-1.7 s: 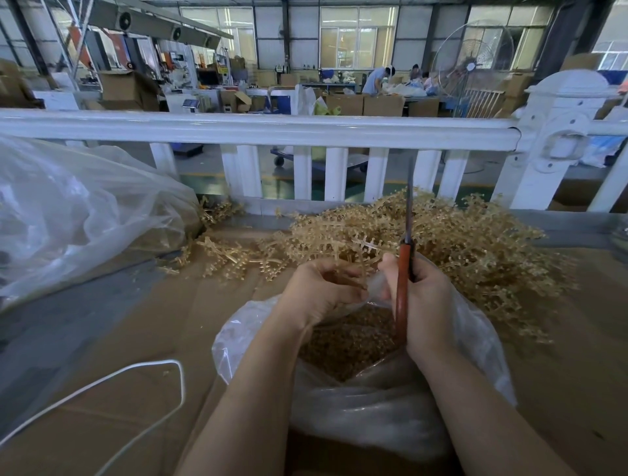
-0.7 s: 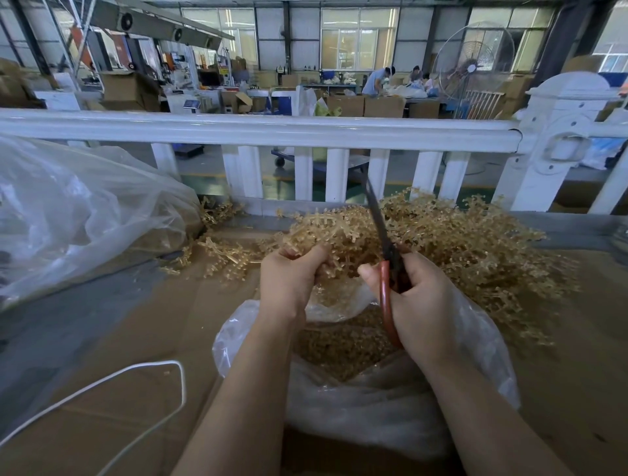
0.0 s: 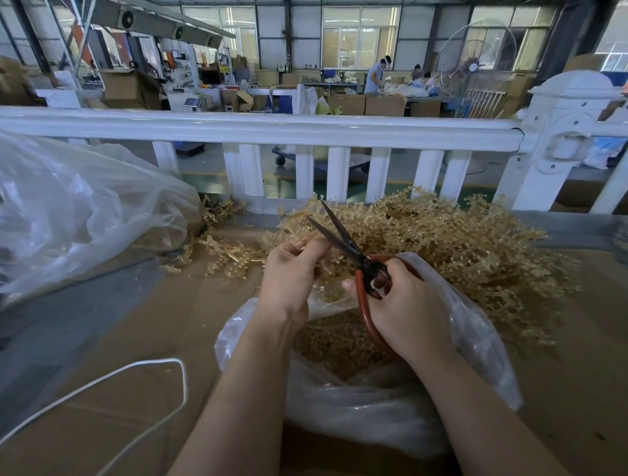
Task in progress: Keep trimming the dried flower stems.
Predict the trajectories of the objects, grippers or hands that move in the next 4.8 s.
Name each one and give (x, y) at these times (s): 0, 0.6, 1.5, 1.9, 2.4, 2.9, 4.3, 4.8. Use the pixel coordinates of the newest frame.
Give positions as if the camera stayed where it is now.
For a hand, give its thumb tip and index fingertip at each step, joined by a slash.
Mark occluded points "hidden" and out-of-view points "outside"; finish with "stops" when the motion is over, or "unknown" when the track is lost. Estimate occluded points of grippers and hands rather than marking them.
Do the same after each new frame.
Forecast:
golden dried flower sprig: (302, 236) (286, 226) (272, 223) (276, 225) (280, 223) (289, 229) (288, 225) (281, 221)
left hand: (329, 241)/(336, 253) (332, 240)/(337, 241) (319, 231)/(324, 237) (327, 246)/(328, 248) (322, 246)/(325, 248) (322, 248)/(322, 242) (328, 238)/(339, 237) (329, 234)/(334, 236)
right hand: (348, 282)/(373, 284) (349, 281)/(381, 293) (348, 282)/(381, 302) (341, 288)/(377, 295) (343, 285)/(377, 290) (345, 284)/(385, 301) (346, 284)/(373, 291) (345, 284)/(382, 302)

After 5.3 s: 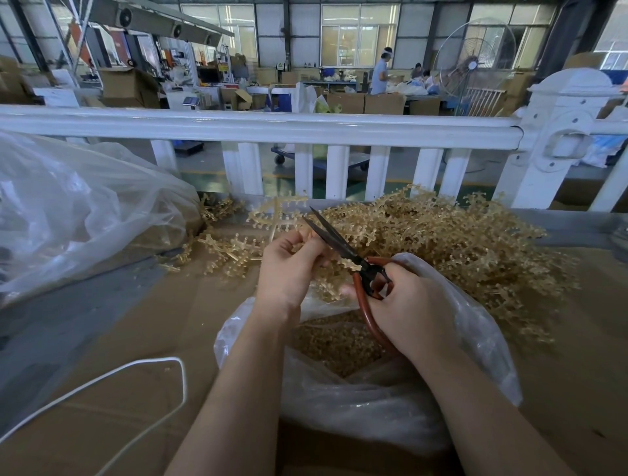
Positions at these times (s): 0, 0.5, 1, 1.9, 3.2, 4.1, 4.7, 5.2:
red-handled scissors: (364, 266) (365, 266) (364, 266) (365, 267) (385, 257) (386, 256) (379, 256) (397, 245)
golden dried flower sprig: (282, 219) (280, 216) (280, 216) (281, 217) (301, 235) (316, 251) (288, 241) (280, 242)
left hand: (325, 242)/(334, 243) (328, 241)/(334, 245) (325, 243)/(333, 242) (327, 240)/(333, 242) (336, 257)/(332, 257) (365, 271)/(351, 263) (334, 244)/(328, 237) (345, 258)/(338, 245)
right hand: (346, 286)/(371, 291) (343, 286)/(371, 290) (343, 284)/(380, 300) (345, 284)/(382, 302) (363, 266)/(377, 294) (362, 266)/(368, 284) (356, 265)/(375, 283) (375, 246)/(367, 272)

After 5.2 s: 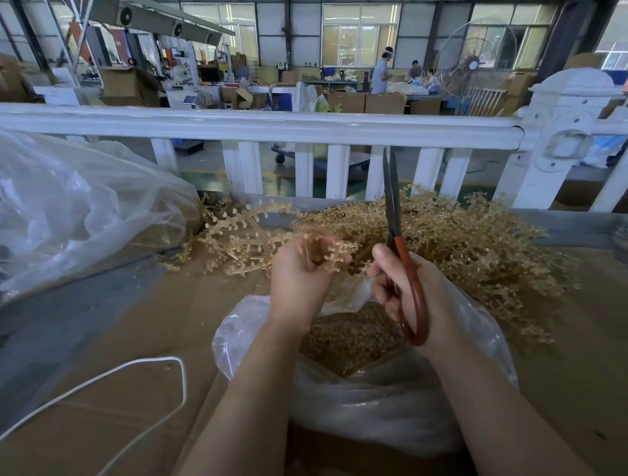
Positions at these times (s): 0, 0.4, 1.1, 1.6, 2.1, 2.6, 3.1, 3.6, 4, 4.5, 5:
red-handled scissors: (397, 244) (376, 248) (375, 248) (383, 245) (384, 246) (365, 258) stops
golden dried flower sprig: (280, 240) (285, 240) (285, 241) (314, 246) (328, 247) (306, 232) (302, 227) stops
left hand: (346, 257)/(338, 245) (330, 267)/(347, 254) (328, 267)/(346, 255) (348, 234)/(339, 277) (360, 272)/(362, 264) (321, 231)/(322, 224) (328, 238)/(332, 232) (327, 237)/(333, 232) (327, 236)/(330, 230) (325, 234)/(328, 229) (335, 238)/(336, 228)
right hand: (376, 245)/(367, 271) (348, 262)/(348, 275) (348, 269)/(350, 274) (353, 261)/(352, 264) (358, 259)/(359, 265) (341, 279)/(366, 272) (338, 283)/(373, 286) (337, 284)/(374, 294) (337, 284)/(374, 294) (339, 285)/(375, 295) (341, 282)/(377, 289)

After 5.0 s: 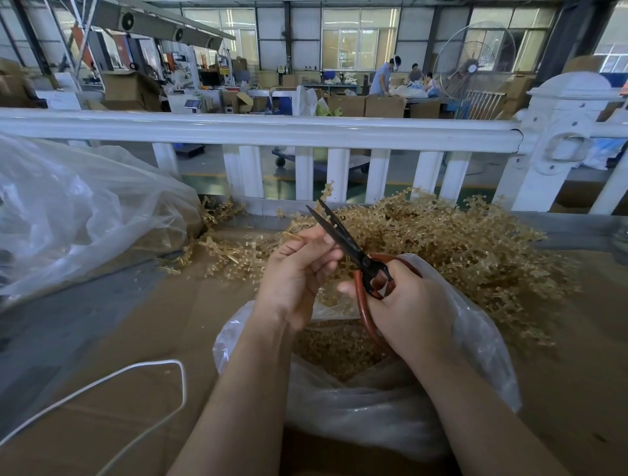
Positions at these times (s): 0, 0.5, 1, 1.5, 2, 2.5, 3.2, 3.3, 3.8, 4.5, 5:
red-handled scissors: (365, 264) (365, 265) (363, 268) (366, 265) (364, 265) (364, 266) (365, 265) (365, 265) (368, 265) (380, 255) (373, 260)
golden dried flower sprig: (299, 234) (298, 233) (286, 240) (283, 242) (281, 243) (282, 243) (283, 242) (283, 242) (285, 244) (319, 255) (338, 272)
left hand: (336, 242)/(336, 232) (330, 238)/(335, 234) (326, 234)/(330, 231) (331, 240)/(329, 247) (329, 239)/(326, 247) (328, 239)/(326, 243) (332, 240)/(332, 234) (331, 239)/(331, 232) (326, 237)/(325, 233) (364, 256)/(360, 292) (348, 242)/(355, 267)
right hand: (341, 286)/(378, 292) (340, 287)/(374, 297) (339, 289)/(377, 302) (341, 286)/(382, 297) (341, 285)/(381, 296) (342, 287)/(378, 298) (342, 286)/(379, 295) (342, 285)/(379, 296) (346, 282)/(371, 296) (361, 269)/(363, 281) (354, 281)/(355, 281)

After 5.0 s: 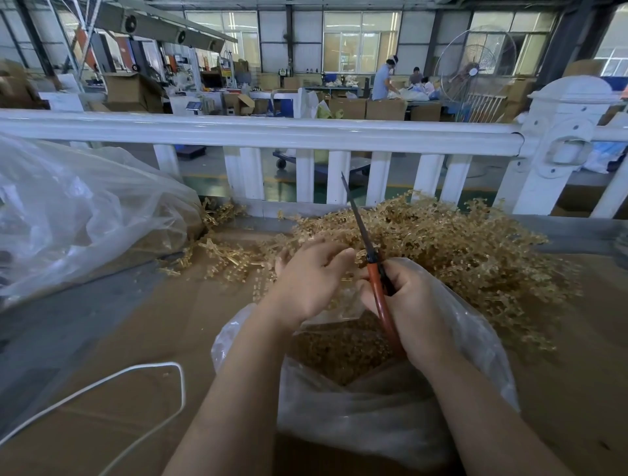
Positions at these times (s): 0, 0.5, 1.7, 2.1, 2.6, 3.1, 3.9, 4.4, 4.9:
golden dried flower sprig: (339, 275) (337, 276) (324, 266) (325, 267) (324, 268) stops
left hand: (348, 245)/(356, 270) (359, 265)/(359, 265) (332, 240)/(338, 243) (334, 239)/(340, 240) (328, 238)/(330, 235) (328, 242)/(340, 244) (335, 239)/(342, 242) (329, 236)/(333, 236) (336, 244)/(346, 242)
right hand: (355, 284)/(355, 284) (360, 281)/(362, 285) (341, 291)/(377, 290) (343, 286)/(379, 293) (343, 288)/(376, 288) (342, 293)/(377, 285) (341, 291)/(379, 293) stops

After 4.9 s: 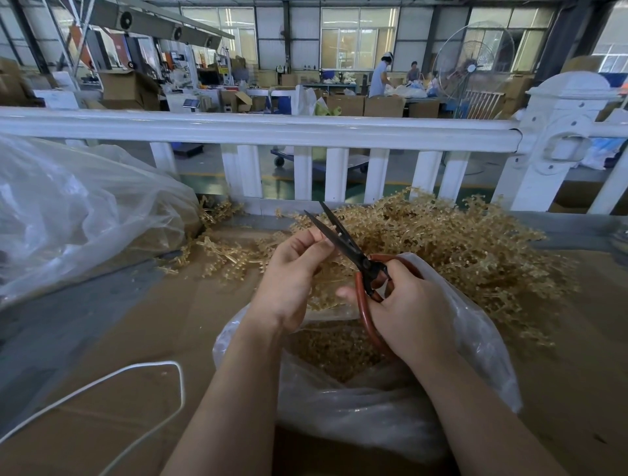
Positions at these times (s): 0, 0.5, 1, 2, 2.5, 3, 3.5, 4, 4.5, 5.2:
red-handled scissors: (366, 266) (366, 267) (365, 266) (364, 267) (364, 268) (363, 268) (365, 265) (366, 266) (364, 269) (394, 251)
golden dried flower sprig: (324, 270) (328, 267) (322, 268) (321, 271) (320, 273) (319, 274) (324, 273) (326, 272) (329, 274) (351, 266)
left hand: (333, 242)/(344, 240) (326, 235)/(333, 237) (322, 239)/(328, 235) (329, 246)/(334, 242) (328, 246)/(336, 242) (319, 239)/(331, 239) (327, 241)/(334, 249) (327, 241)/(334, 246) (338, 247)/(345, 251) (335, 255)/(351, 246)
right hand: (339, 290)/(376, 289) (342, 289)/(375, 295) (338, 289)/(373, 285) (339, 288)/(370, 286) (338, 291)/(372, 293) (338, 291)/(372, 293) (339, 289)/(373, 285) (341, 287)/(374, 287) (340, 286)/(359, 294) (365, 266)/(365, 273)

